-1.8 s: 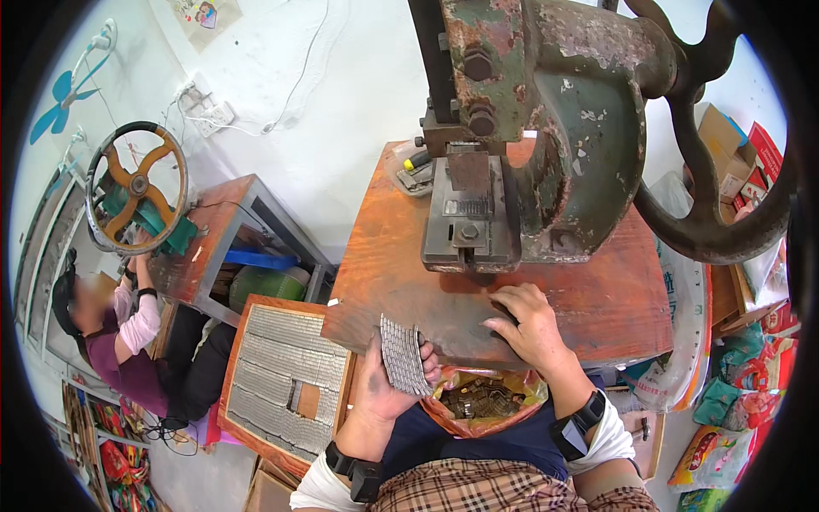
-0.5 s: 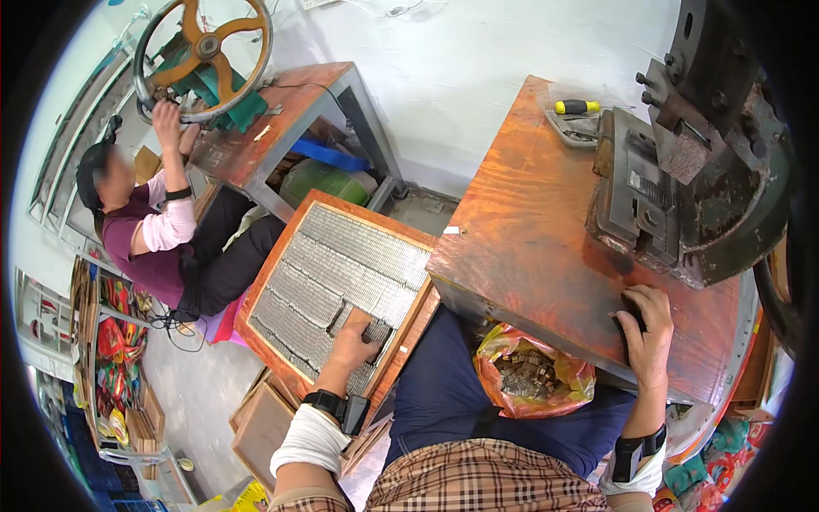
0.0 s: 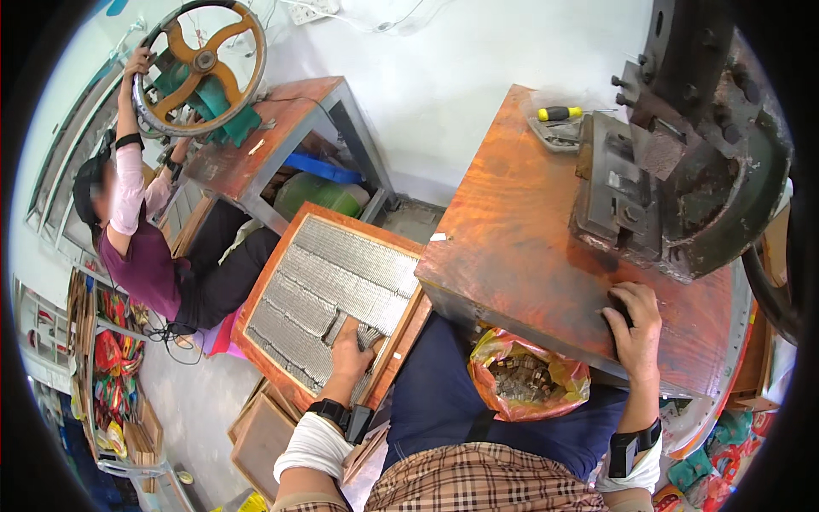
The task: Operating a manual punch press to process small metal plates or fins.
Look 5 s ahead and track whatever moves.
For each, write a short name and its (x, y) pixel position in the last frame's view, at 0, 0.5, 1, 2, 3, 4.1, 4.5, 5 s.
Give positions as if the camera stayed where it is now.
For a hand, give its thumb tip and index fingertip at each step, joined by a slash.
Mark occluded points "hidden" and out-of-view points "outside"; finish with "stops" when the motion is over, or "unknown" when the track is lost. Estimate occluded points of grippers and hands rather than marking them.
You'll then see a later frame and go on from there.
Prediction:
stack of small metal plates: (362, 337) (496, 226) (543, 213) (622, 191) (619, 197) (608, 204) (628, 199) (612, 193)
left hand: (368, 349)/(353, 330) (501, 237)/(487, 217) (617, 181)/(599, 160) (596, 182)/(604, 155) (597, 187)/(601, 161) (595, 189)/(601, 167) (609, 193)/(613, 161) (635, 226)/(615, 169)
right hand: (609, 313)/(618, 294) (597, 316)/(608, 297) (589, 317)/(599, 296) (607, 207)/(648, 172) unknown

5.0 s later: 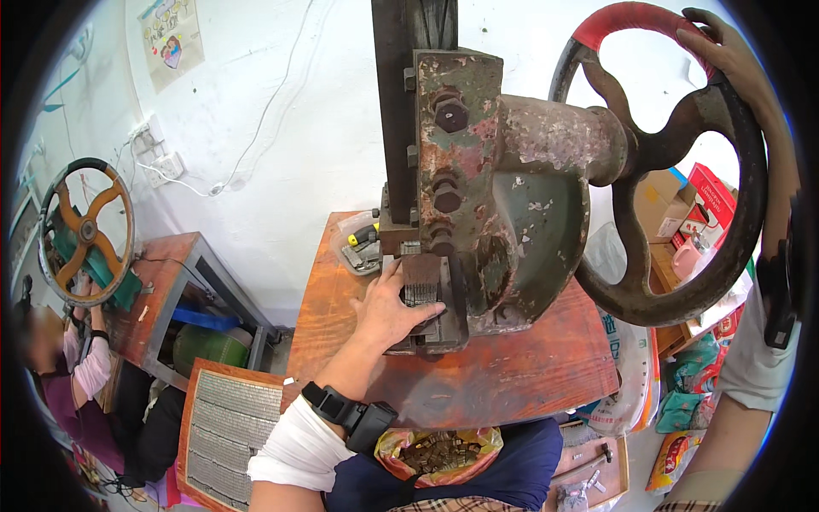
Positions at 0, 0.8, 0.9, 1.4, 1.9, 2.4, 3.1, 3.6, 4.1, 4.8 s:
stack of small metal plates: (420, 292) (422, 296) (421, 295) (404, 276) (349, 327) (400, 388) (370, 379) (369, 456) (419, 455) hidden
press handwheel with red grip: (664, 157) (655, 153) (652, 156) (668, 158) (650, 167) stops
left hand: (448, 312)/(421, 267) (439, 336)/(408, 261) (440, 335)/(405, 262) (423, 296)/(406, 257) (351, 345)/(330, 330) (398, 409)/(372, 366) (381, 378)/(370, 371) (328, 416)/(378, 436) (420, 450)/(409, 445) (266, 466)/(248, 458)

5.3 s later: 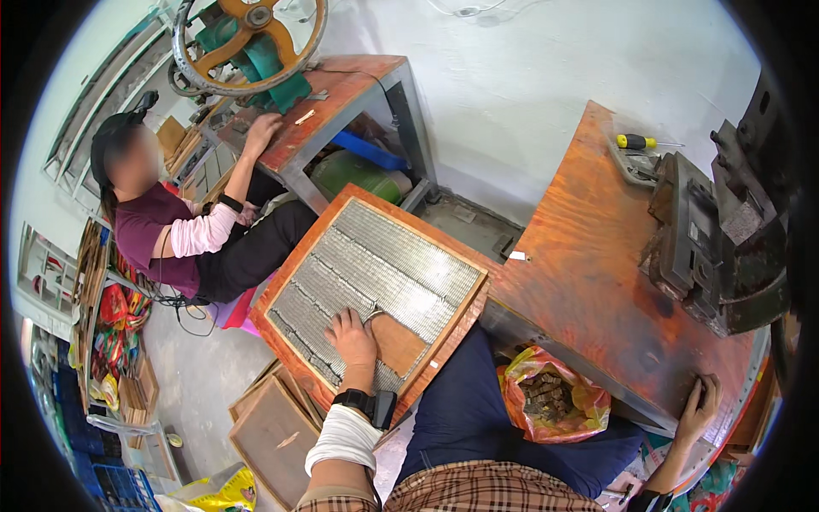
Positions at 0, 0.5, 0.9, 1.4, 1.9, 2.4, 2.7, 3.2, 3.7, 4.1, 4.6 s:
stack of small metal plates: (362, 317) (363, 311) (363, 312) (364, 313) (349, 314) (661, 213) (665, 220) (672, 230) (691, 239) (691, 239) (689, 248)
left hand: (367, 323)/(352, 311) (370, 328)/(356, 315) (369, 327)/(354, 315) (369, 331)/(353, 318) (352, 319)/(344, 313) (657, 235)/(636, 212) (690, 231)/(670, 207) (660, 213)/(672, 195) (668, 220)/(679, 195) (666, 222)/(671, 195) (675, 232)/(682, 207)
right hand: (702, 386)/(704, 379) (702, 386)/(704, 380) (702, 387)/(703, 380) (701, 388)/(703, 380) (693, 386)/(697, 381) (689, 384)/(695, 380) (685, 384)/(692, 380) (690, 349)/(705, 339) (683, 250)/(716, 231) (691, 260)/(714, 239) unknown

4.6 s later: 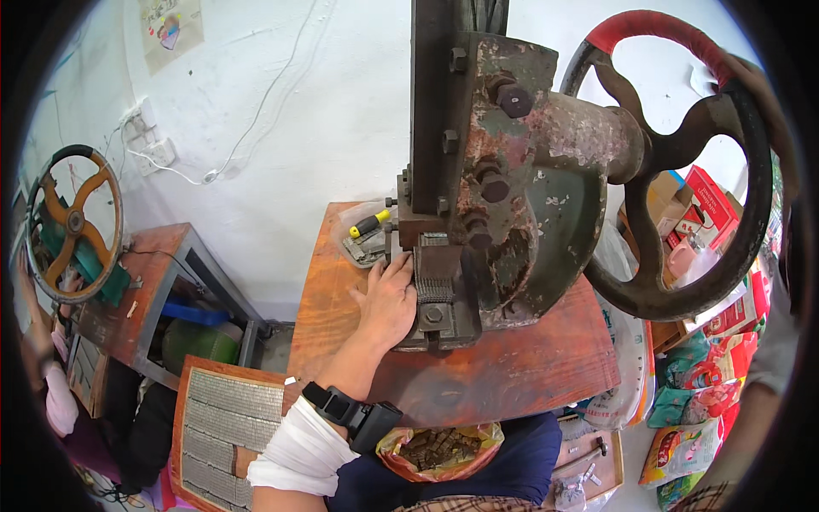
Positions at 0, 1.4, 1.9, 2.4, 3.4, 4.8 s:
stack of small metal plates: (434, 288) (433, 288) (382, 273) (335, 355) (363, 368) hidden
press handwheel with red grip: (667, 159) hidden (648, 163) stops
left hand: (409, 288)/(411, 261) (408, 284)/(420, 254) (410, 290)/(385, 272) (346, 368)/(326, 347) (387, 379)/(358, 358) (357, 361)/(346, 342)

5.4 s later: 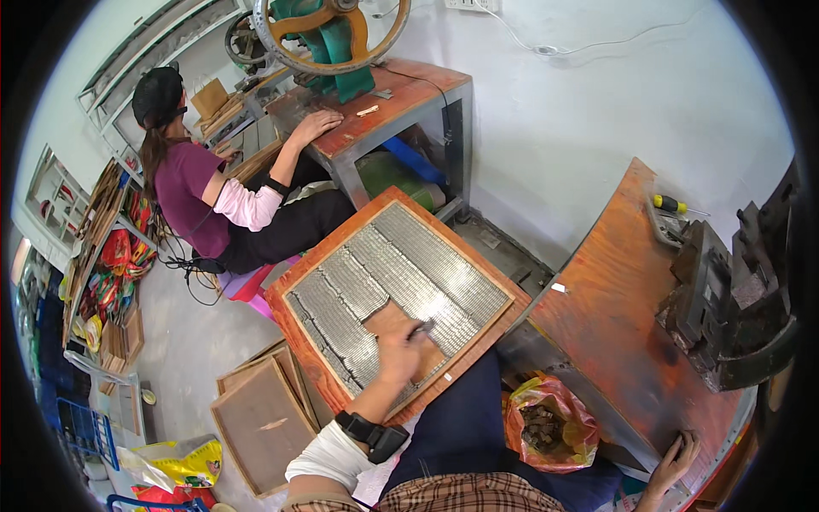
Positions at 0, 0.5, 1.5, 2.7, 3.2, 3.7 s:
left hand: (423, 334)/(424, 322) (375, 314)/(363, 298) (383, 328)/(378, 321) (368, 316)/(351, 297) (308, 356)/(305, 346) (299, 311)/(300, 296)

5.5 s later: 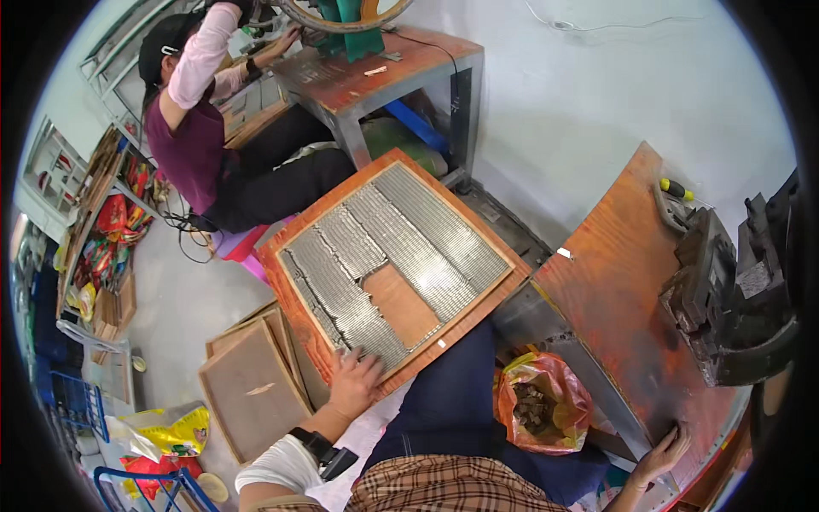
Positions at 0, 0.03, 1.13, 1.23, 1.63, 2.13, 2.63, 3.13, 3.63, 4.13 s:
left hand: (374, 381)/(379, 363) (383, 378)/(387, 361) (375, 288)/(359, 265) (371, 277)/(352, 252) (372, 278)/(356, 258) (372, 283)/(362, 267) (368, 281)/(358, 263) (369, 283)/(359, 267) (369, 282)/(354, 262) (385, 299)/(375, 268)

